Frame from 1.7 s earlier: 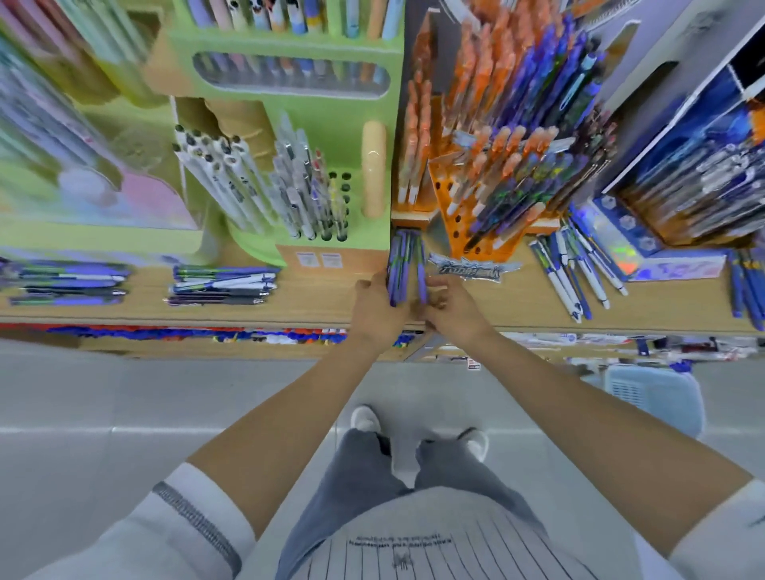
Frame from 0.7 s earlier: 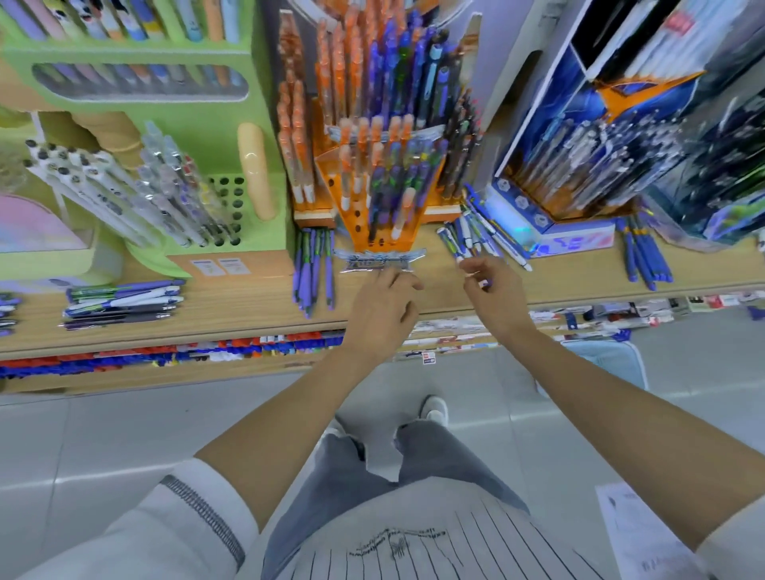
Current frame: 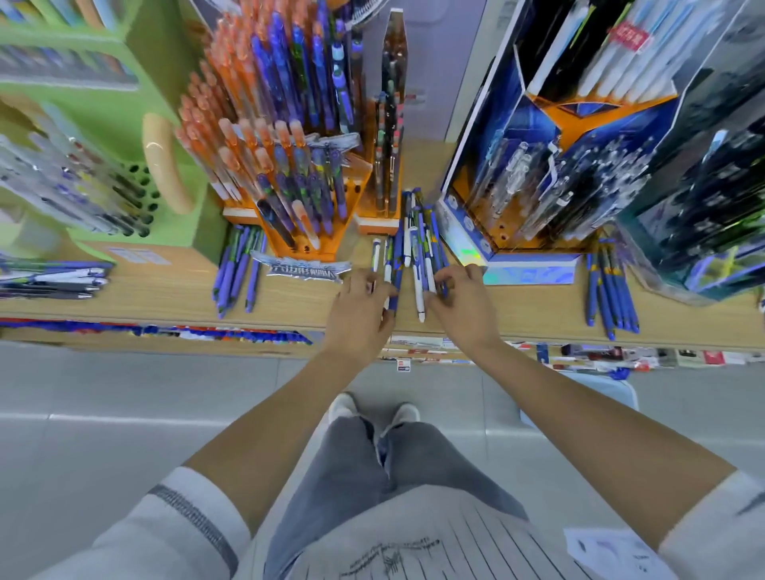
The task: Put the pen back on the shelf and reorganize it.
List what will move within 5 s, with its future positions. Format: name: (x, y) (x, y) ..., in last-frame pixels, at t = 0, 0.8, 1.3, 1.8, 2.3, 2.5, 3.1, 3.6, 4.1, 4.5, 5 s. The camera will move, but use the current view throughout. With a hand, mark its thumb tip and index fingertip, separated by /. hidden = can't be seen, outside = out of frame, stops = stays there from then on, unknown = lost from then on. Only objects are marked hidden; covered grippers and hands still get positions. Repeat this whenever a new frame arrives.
blue pen with yellow accents: hidden hidden hidden hidden hidden (402, 271) (392, 257) (420, 270) (514, 314) (594, 302) (598, 277)
pair of blue pens with yellow accents: hidden hidden hidden (440, 260) (449, 247) (440, 248) (440, 261) (473, 280) (562, 345) (636, 320) (622, 278)
left hand: (384, 313)/(388, 293) (404, 265)/(385, 256) (408, 268)/(390, 287) (417, 253)/(393, 285) (414, 268)/(402, 287) (404, 280)/(397, 290) (387, 281)/(391, 287) (417, 287)/(414, 296) (488, 337)/(489, 346) (590, 323)/(585, 322) (604, 306)/(593, 276)
right hand: (424, 293)/(437, 282) (439, 268)/(450, 260) (439, 277)/(448, 279) (431, 283)/(447, 291) (443, 268)/(448, 260) (439, 273)/(451, 277) (440, 281)/(442, 285) (462, 316)/(468, 314) (538, 369)/(546, 370) (620, 338)/(629, 337) (615, 300)/(621, 284)

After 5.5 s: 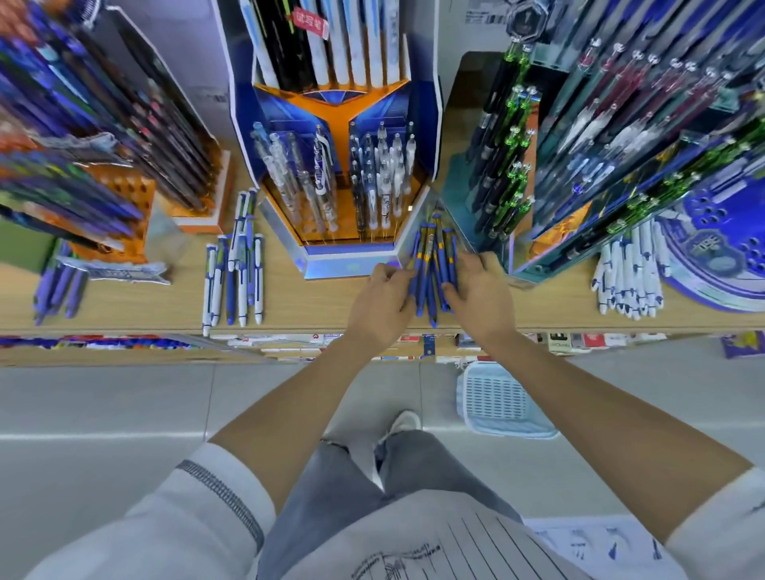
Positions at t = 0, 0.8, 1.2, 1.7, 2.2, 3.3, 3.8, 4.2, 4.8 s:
bunch of white pens with blue trim: (214, 282) (214, 282) (211, 282) (201, 279) (220, 269) (176, 263) (299, 299) (524, 344) (622, 272)
bunch of white pens with blue trim: (251, 280) (251, 280) (259, 277) (237, 273) (255, 261) (256, 267) (352, 317) (582, 380) (686, 307)
left hand: (409, 295)/(413, 269) (202, 297)/(198, 290) (209, 301)/(207, 307) (210, 284)/(204, 307) (232, 287)/(217, 303) (174, 291)/(178, 294) (303, 316)/(294, 323) (519, 360)/(511, 373) (620, 288)/(610, 281)
right hand: (447, 283)/(455, 258) (257, 293)/(268, 288) (261, 289)/(276, 289) (236, 293)/(241, 292) (261, 293)/(273, 287) (253, 283)/(253, 293) (339, 335)/(346, 320) (553, 395)/(573, 376) (657, 314)/(668, 306)

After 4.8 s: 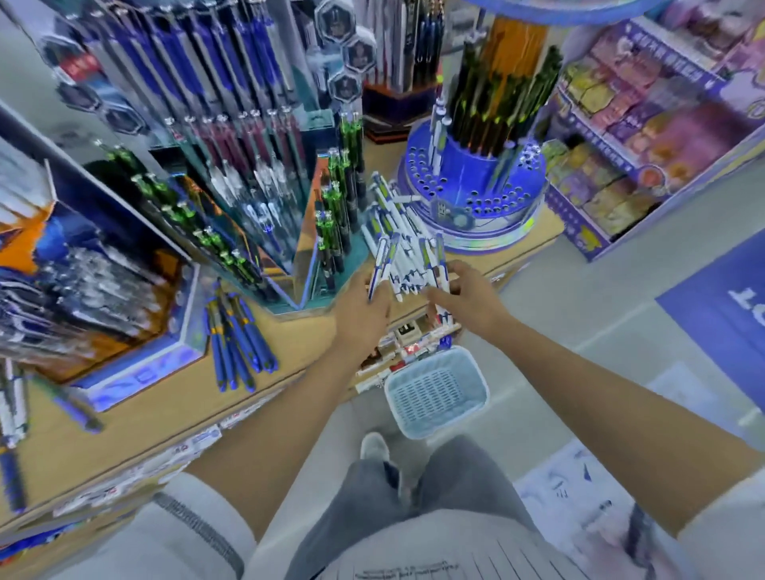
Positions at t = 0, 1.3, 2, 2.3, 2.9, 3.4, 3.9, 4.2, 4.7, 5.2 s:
bunch of white pens with blue trim: (381, 265) (383, 231) hidden hidden hidden hidden hidden hidden hidden hidden
bunch of white pens with blue trim: (436, 273) (401, 214) hidden hidden hidden hidden hidden hidden hidden hidden
blue pen with yellow accents: (11, 472) (11, 472) (11, 472) (11, 472) (11, 472) outside outside outside outside outside
white pen with blue trim: outside outside outside outside outside outside (31, 431) (22, 445) (52, 423) (97, 416)
white pen with blue trim: (17, 387) (17, 387) (17, 387) (17, 387) (17, 387) (11, 382) (54, 418) (47, 435) (67, 412) (121, 410)
purple pen with green grip: (65, 403) (65, 403) (65, 403) (65, 403) (65, 403) (65, 403) (65, 403) (50, 404) (44, 416) (39, 427)
left hand: (383, 281)/(380, 276) (401, 258)/(384, 236) (245, 397)/(214, 376) (207, 430)/(190, 392) (49, 499)/(25, 475) outside outside outside outside (61, 432)/(15, 453)
right hand: (421, 288)/(431, 275) (404, 241)/(400, 216) (327, 371)/(321, 340) (284, 367)/(287, 343) (124, 443)/(123, 415) (7, 454)/(3, 430) (35, 475)/(48, 429) (45, 467)/(40, 473) (52, 452)/(77, 446) (107, 436)/(109, 436)

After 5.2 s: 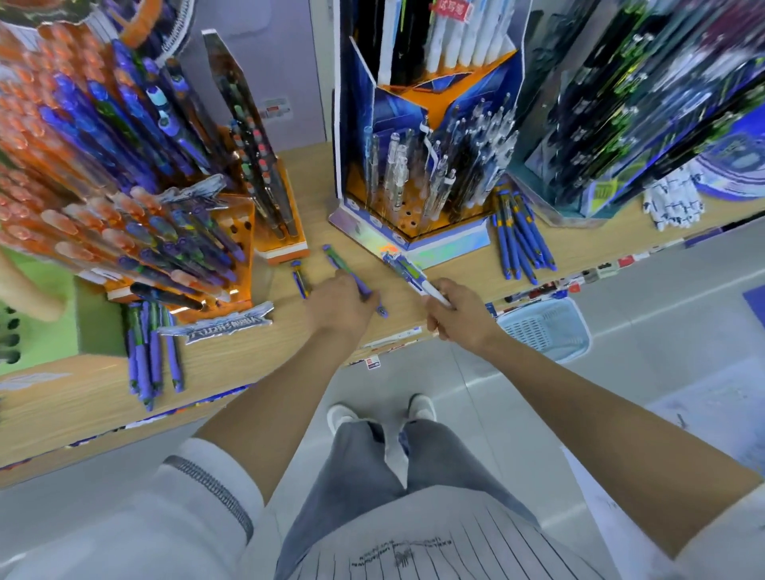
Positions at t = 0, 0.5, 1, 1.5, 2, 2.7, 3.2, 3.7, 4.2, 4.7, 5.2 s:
blue pen with yellow accents: (301, 282) (299, 280) (401, 292) (521, 229) (504, 211) (512, 224) hidden hidden hidden hidden hidden
white pen with blue trim: (410, 279) (380, 284) (449, 279) (577, 230) (560, 215) (597, 230) (643, 247) (650, 227) (690, 187) (669, 154) hidden
white pen with blue trim: (421, 279) (392, 285) (459, 279) (588, 233) (570, 220) (607, 232) (690, 234) (700, 200) (706, 165) (693, 137) hidden
left hand: (375, 287)/(353, 296) (321, 310)/(294, 281) (414, 313)/(401, 296) (544, 245)/(540, 241) (527, 225)/(510, 222) (545, 248)/(529, 242) (664, 235)/(657, 248) (665, 240)/(668, 246) (702, 214)/(704, 216) (697, 170)/(666, 166) (681, 177)/(670, 143)
right hand: (426, 296)/(421, 298) (397, 303)/(389, 300) (465, 300)/(461, 297) (589, 255)/(589, 249) (575, 232)/(576, 226) (626, 250)/(611, 243) (705, 243)/(704, 254) (717, 201)/(711, 190) (731, 185)/(717, 168) (720, 149)/(713, 140) (691, 164)/(688, 146)

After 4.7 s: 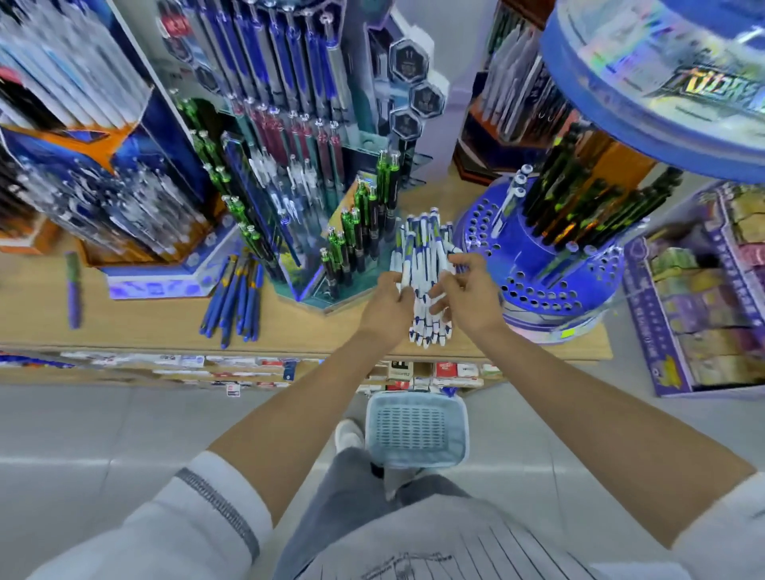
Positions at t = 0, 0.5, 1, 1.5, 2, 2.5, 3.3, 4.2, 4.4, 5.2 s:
left hand: (409, 286)/(401, 274) (408, 290)/(406, 252) (403, 300)/(397, 251) (337, 330)/(338, 324) (184, 380)/(168, 339) (6, 386)/(8, 345) outside outside outside outside
right hand: (444, 272)/(450, 261) (436, 280)/(444, 262) (436, 302)/(446, 258) (385, 334)/(372, 326) (282, 354)/(292, 336) (67, 347)/(59, 325) outside outside outside outside

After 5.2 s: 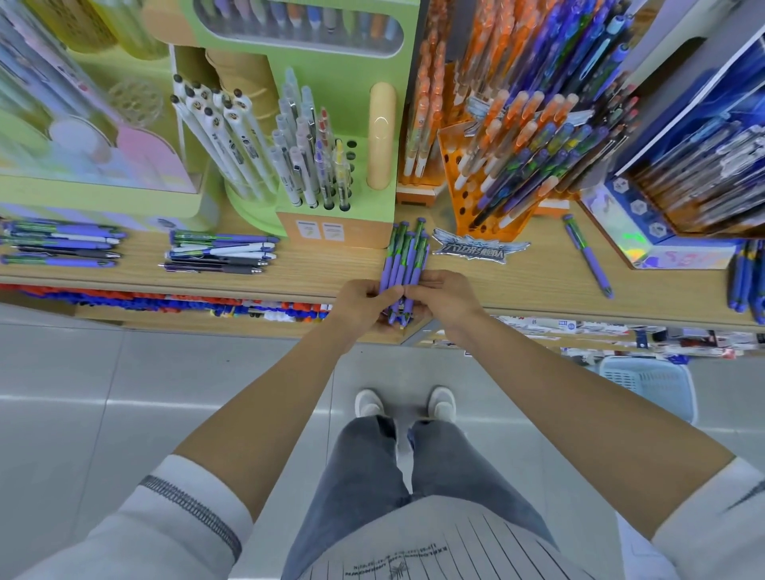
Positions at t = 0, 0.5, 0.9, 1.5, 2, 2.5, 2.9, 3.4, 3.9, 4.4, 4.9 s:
bunch of purple pens with green grips: (404, 270) (407, 287) (486, 324) (584, 258) (573, 240) (571, 244) (570, 251) stops
purple pen with green grip: (588, 255) (588, 255) (588, 255) (588, 255) (588, 255) (607, 254) (615, 262) (615, 262) hidden hidden hidden
bunch of black, white and purple pens: (220, 252) (220, 252) (220, 252) (220, 252) (220, 252) (220, 252) (220, 252) (220, 252) (220, 252) (219, 271) (216, 277)
left hand: (402, 288)/(402, 300) (385, 311)/(390, 317) (468, 359)/(471, 371) (572, 276)/(569, 288) (567, 277)/(552, 259) (580, 292)/(559, 247) (524, 312)/(516, 288) (380, 325)/(382, 297) (203, 301)/(186, 265) (202, 287)/(180, 262) (216, 289)/(175, 279)
right hand: (404, 292)/(402, 283) (419, 317)/(421, 305) (514, 360)/(509, 339) (616, 300)/(611, 287) (601, 272)/(602, 258) (602, 276)/(593, 252) (584, 298)/(575, 274) (454, 298)/(441, 282) (242, 276)/(229, 238) (232, 277)/(229, 263) (225, 283)/(234, 266)

